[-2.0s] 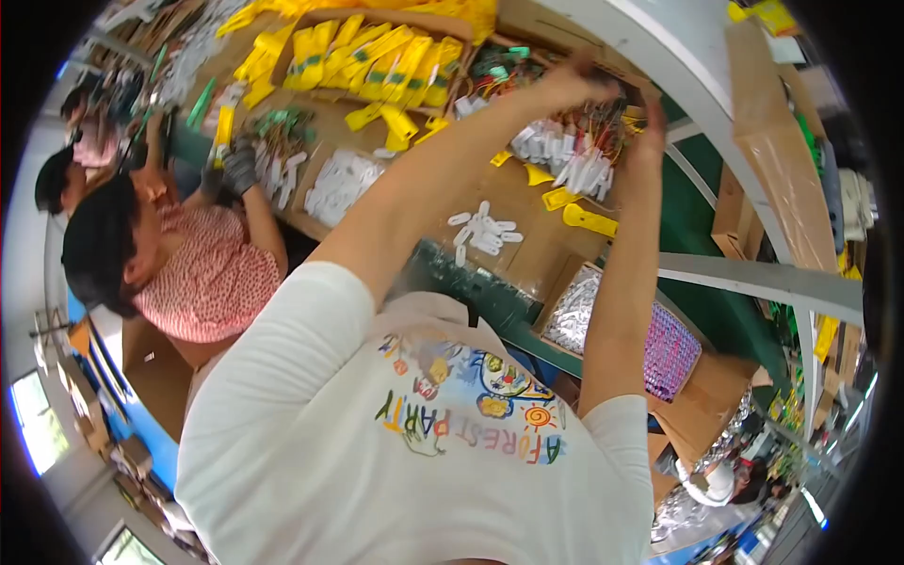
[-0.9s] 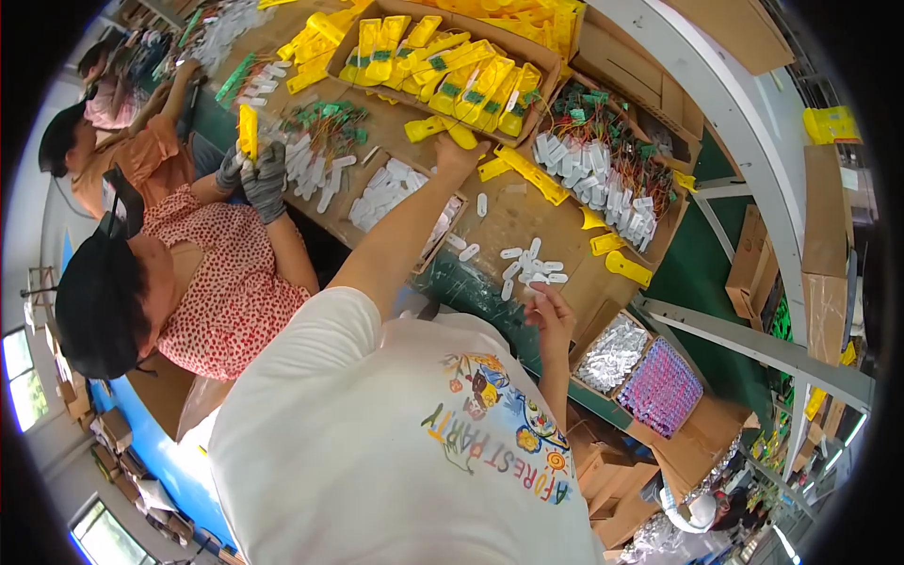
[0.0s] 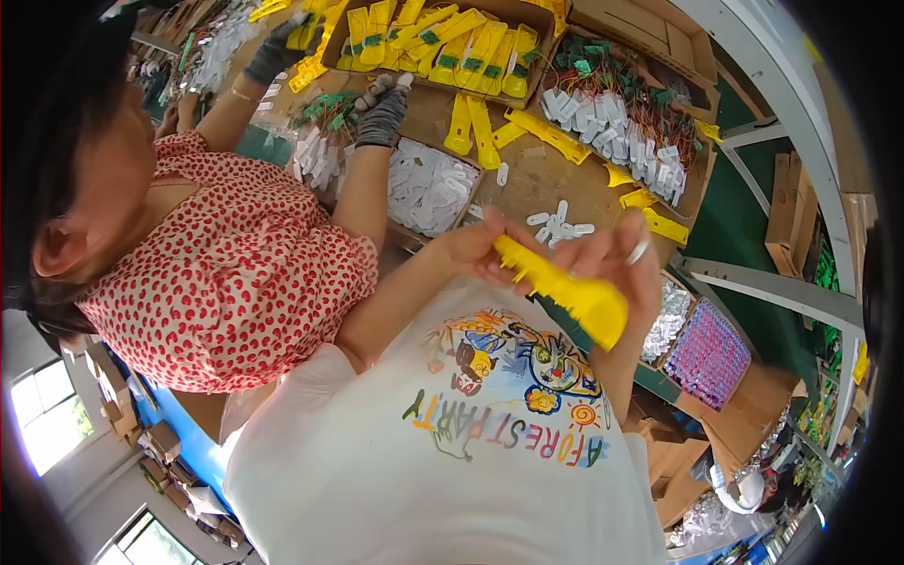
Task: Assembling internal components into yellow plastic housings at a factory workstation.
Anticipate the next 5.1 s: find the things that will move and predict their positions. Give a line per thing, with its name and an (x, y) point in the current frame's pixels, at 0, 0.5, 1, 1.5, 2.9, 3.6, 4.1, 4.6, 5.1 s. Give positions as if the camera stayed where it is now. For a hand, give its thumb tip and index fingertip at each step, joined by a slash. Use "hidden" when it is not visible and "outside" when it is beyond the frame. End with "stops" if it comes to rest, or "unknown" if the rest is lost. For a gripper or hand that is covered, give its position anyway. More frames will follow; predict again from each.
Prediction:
yellow plastic housing: (562, 288) (550, 255) (604, 231) hidden (620, 305) (496, 297) (493, 280) (517, 255) (498, 267)
yellow plastic housing: (619, 175) (619, 175) (619, 175) (619, 175) (619, 175) (619, 175) (619, 175) (635, 218) (644, 224)
yellow plastic housing: (637, 199) (637, 199) (637, 199) (637, 199) (637, 199) (637, 199) (637, 199) (653, 220) hidden
small white plastic switch: (638, 251) (599, 258) (625, 260) hidden (634, 328) hidden hidden hidden hidden
left hand: (488, 211)/(542, 260) (504, 256)/(556, 216) (525, 127)/(594, 120) (584, 206)/(605, 209) (626, 304)/(622, 313) (488, 285)/(525, 284) (479, 263)/(520, 264) (534, 249)/(536, 246) (515, 272)/(517, 258)
right hand: (656, 253)/(632, 255) (612, 248)/(595, 247) (635, 259)/(627, 253) (615, 272)/(624, 268) (628, 338)/(618, 340) (615, 279)/(613, 283) (591, 184)/(590, 185) (623, 238)/(625, 231) (617, 81)/(618, 76)

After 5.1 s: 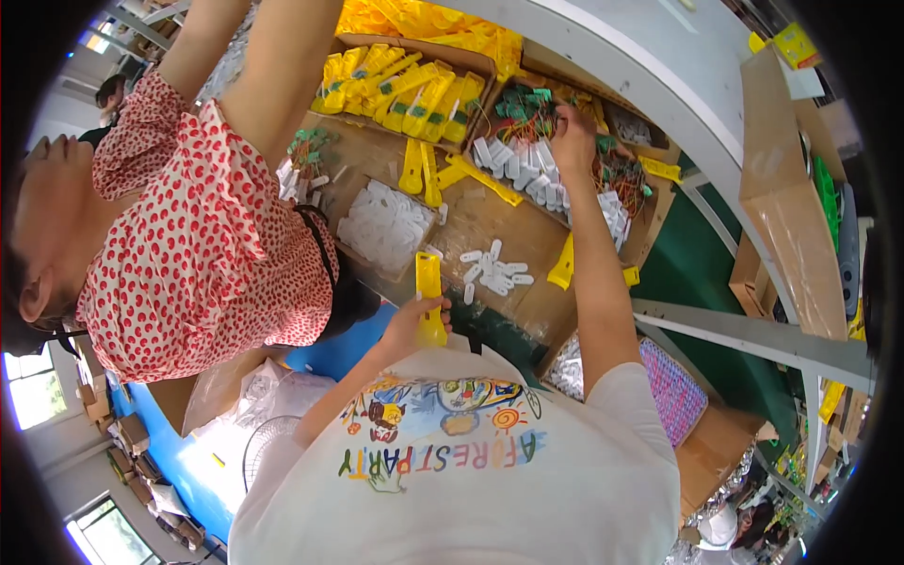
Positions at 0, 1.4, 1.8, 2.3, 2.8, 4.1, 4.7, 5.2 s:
yellow plastic housing: (429, 298) (520, 255) (515, 250) (548, 265) (541, 267) (540, 272) (547, 282) (494, 248)
green circuit board with wired white part: (564, 119) (560, 310) (557, 296) (536, 319) (524, 309) (526, 310) (527, 316) (493, 281)
left hand: (438, 302)/(444, 289) (557, 308)/(542, 255) (543, 284)/(531, 255) (519, 275)/(555, 265) (508, 283)/(528, 258) (523, 310)/(526, 274) (524, 307)/(538, 287) (491, 266)/(495, 255)
right hand: (558, 121)/(559, 116) (566, 314)/(566, 321) (569, 306)/(567, 316) (543, 332)/(552, 343) (530, 318)/(535, 330) (530, 320)/(537, 325) (524, 323)/(522, 313) (572, 311)/(566, 289)

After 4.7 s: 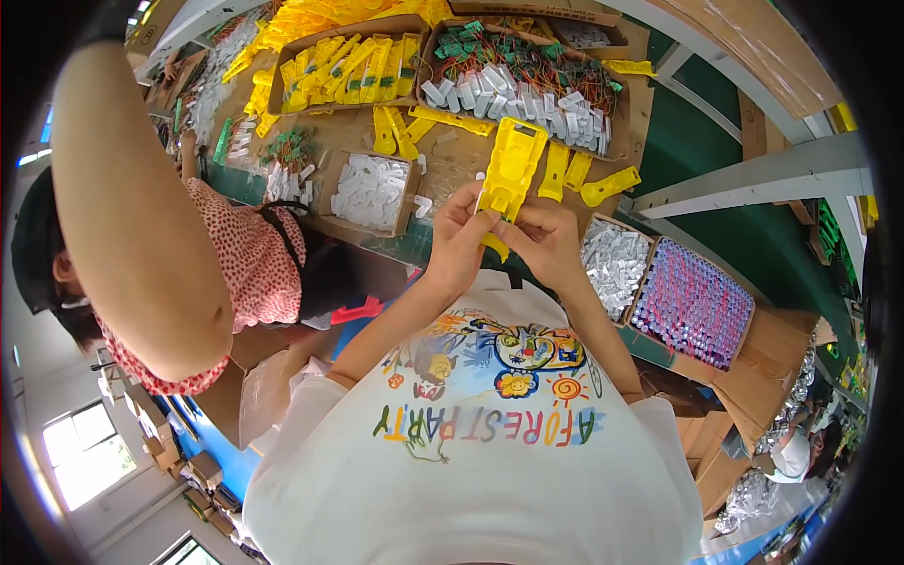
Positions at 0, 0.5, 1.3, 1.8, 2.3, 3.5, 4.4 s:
yellow plastic housing: (510, 181) (462, 171) (493, 202) (494, 221) (357, 64) (357, 72) (357, 72)
yellow plastic housing: (383, 130) (383, 130) (383, 130) (383, 130) (383, 130) (438, 189) (410, 184)
green circuit board with wired white part: (500, 220) (467, 202) hidden hidden (349, 72) hidden hidden
small white plastic switch: hidden hidden hidden hidden hidden (434, 194) (392, 193)
left hand: (493, 211)/(504, 189) (462, 189)/(465, 179) (503, 241)/(488, 210) (483, 252)/(479, 227) (365, 91)/(349, 85) (412, 177)/(443, 183) (380, 175)/(411, 168)
right hand: (497, 227)/(495, 219) (554, 210)/(545, 191) (505, 168)/(503, 146) (501, 149)/(474, 186) (436, 154)/(443, 151) (438, 194)/(440, 201) (422, 66)/(432, 58)

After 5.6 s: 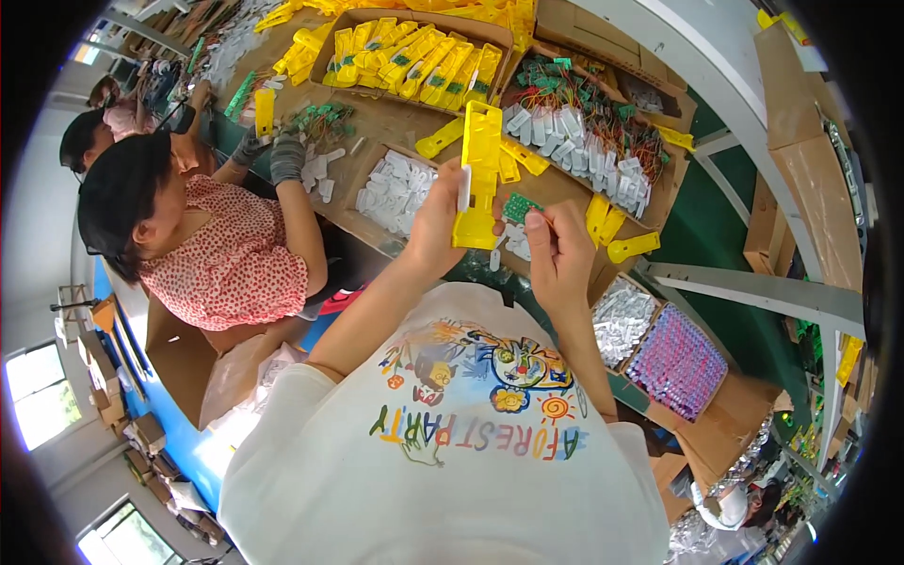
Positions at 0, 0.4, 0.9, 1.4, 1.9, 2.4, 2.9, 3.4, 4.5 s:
yellow plastic housing: (479, 175) (506, 168) (500, 170) (499, 173) (494, 170) (492, 170) (494, 173) (493, 166) (496, 184)
green circuit board with wired white part: (520, 209) (491, 210) (487, 209) (484, 210) (486, 206) (482, 206) (484, 210) (488, 201) hidden
small white plastic switch: (463, 189) (480, 192) (475, 191) (473, 192) (472, 193) (470, 193) (469, 193) (470, 182) (469, 210)
left hand: (476, 176)/(494, 171) (472, 184)/(505, 172) (475, 183)/(502, 164) (465, 186)/(483, 168) (468, 182)/(491, 167) (461, 183)/(479, 164) (484, 205)/(486, 169) (478, 183)/(476, 156) (484, 220)/(484, 194)
right hand: (529, 217)/(533, 227) (492, 228)/(505, 235) (497, 221)/(506, 226) (498, 214)/(505, 224) (499, 206)/(508, 224) (492, 209)/(501, 217) (500, 220)/(508, 227) (502, 225)/(501, 217) (519, 129)/(496, 171)

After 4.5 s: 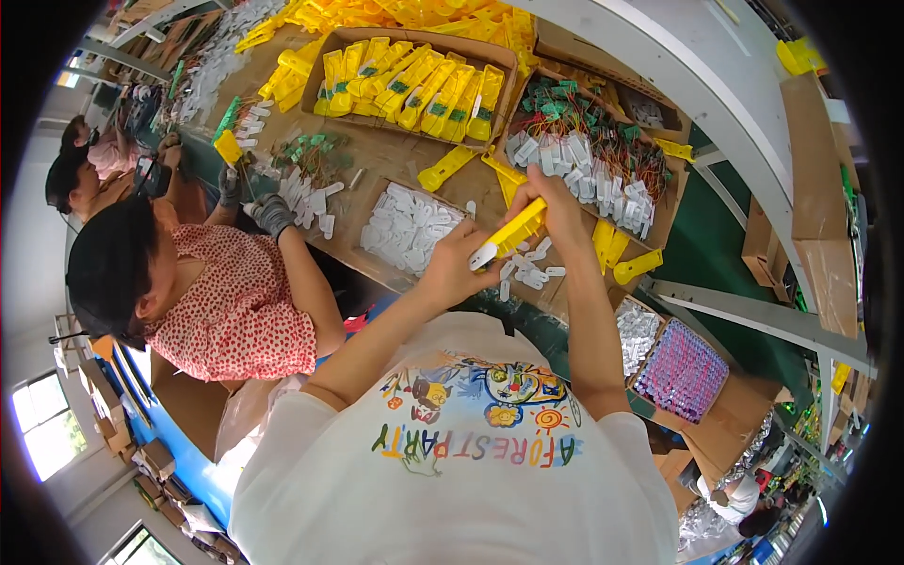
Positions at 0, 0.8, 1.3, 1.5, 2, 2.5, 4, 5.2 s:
yellow plastic housing: (511, 232) (444, 84) stops
yellow plastic housing: (446, 167) (475, 188) (470, 279) (479, 271) (500, 261) (465, 246) (506, 246) (521, 235)
green circuit board with wired white part: hidden hidden hidden hidden hidden (557, 118) (536, 272) (512, 275)
small white plastic switch: hidden hidden (548, 241) (534, 235) (506, 272) (455, 259) (491, 255) (492, 257)
left hand: (498, 265)/(498, 239) (440, 230)/(456, 232) (465, 256)/(484, 264) (474, 258)/(490, 268) (493, 246)/(515, 269) (450, 238)/(482, 236) (486, 239)/(523, 239) (502, 267)/(517, 235)
right hand: (534, 172)/(510, 215) (480, 210)/(467, 186) (547, 242)/(552, 241) (532, 240)/(535, 240) (507, 269)/(508, 274) (562, 108)/(570, 107) (547, 278)/(548, 296) (518, 280)/(517, 270)

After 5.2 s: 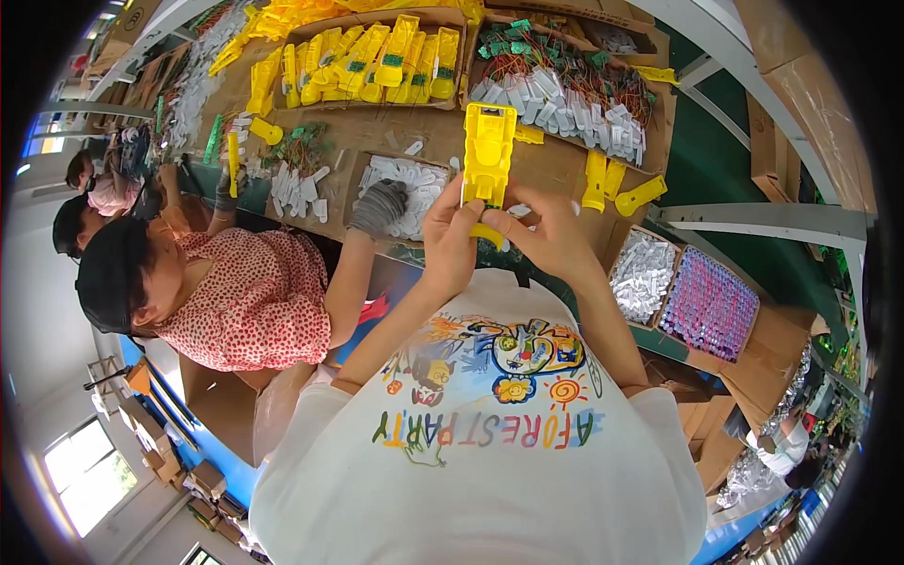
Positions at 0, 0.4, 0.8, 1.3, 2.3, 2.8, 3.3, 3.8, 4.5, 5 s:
yellow plastic housing: (487, 167) (493, 170) (451, 158) (475, 181) (440, 75) (427, 54) stops
yellow plastic housing: (486, 144) (486, 144) (486, 144) (486, 144) (486, 144) (490, 159) (464, 232) (473, 221) (492, 183) (478, 180)
green circuit board with wired white part: (484, 208) (483, 209) (443, 194) (468, 217) (432, 107) (425, 63) stops
small white plastic switch: (463, 195) (466, 194) (430, 185) (456, 209) (424, 104) hidden hidden hidden hidden hidden
small white plastic switch: hidden hidden hidden hidden hidden hidden (529, 203) (529, 201) (511, 235) (485, 197)
left hand: (475, 202)/(485, 169) (482, 201)/(489, 170) (446, 188)/(441, 159) (489, 216)/(484, 201) (448, 113)/(431, 90) (465, 194)/(464, 167) (473, 235)/(473, 235) (481, 221)/(485, 225) (509, 214)/(508, 200) (469, 185)/(498, 208)
right hand: (489, 209)/(491, 202) (485, 216)/(487, 213) (531, 254)/(525, 245) (552, 157)/(534, 152) (530, 144)/(519, 148) (498, 186)/(515, 184) (541, 209)/(535, 200) (538, 205)/(535, 196) (516, 228)/(511, 235) (485, 209)/(489, 217)

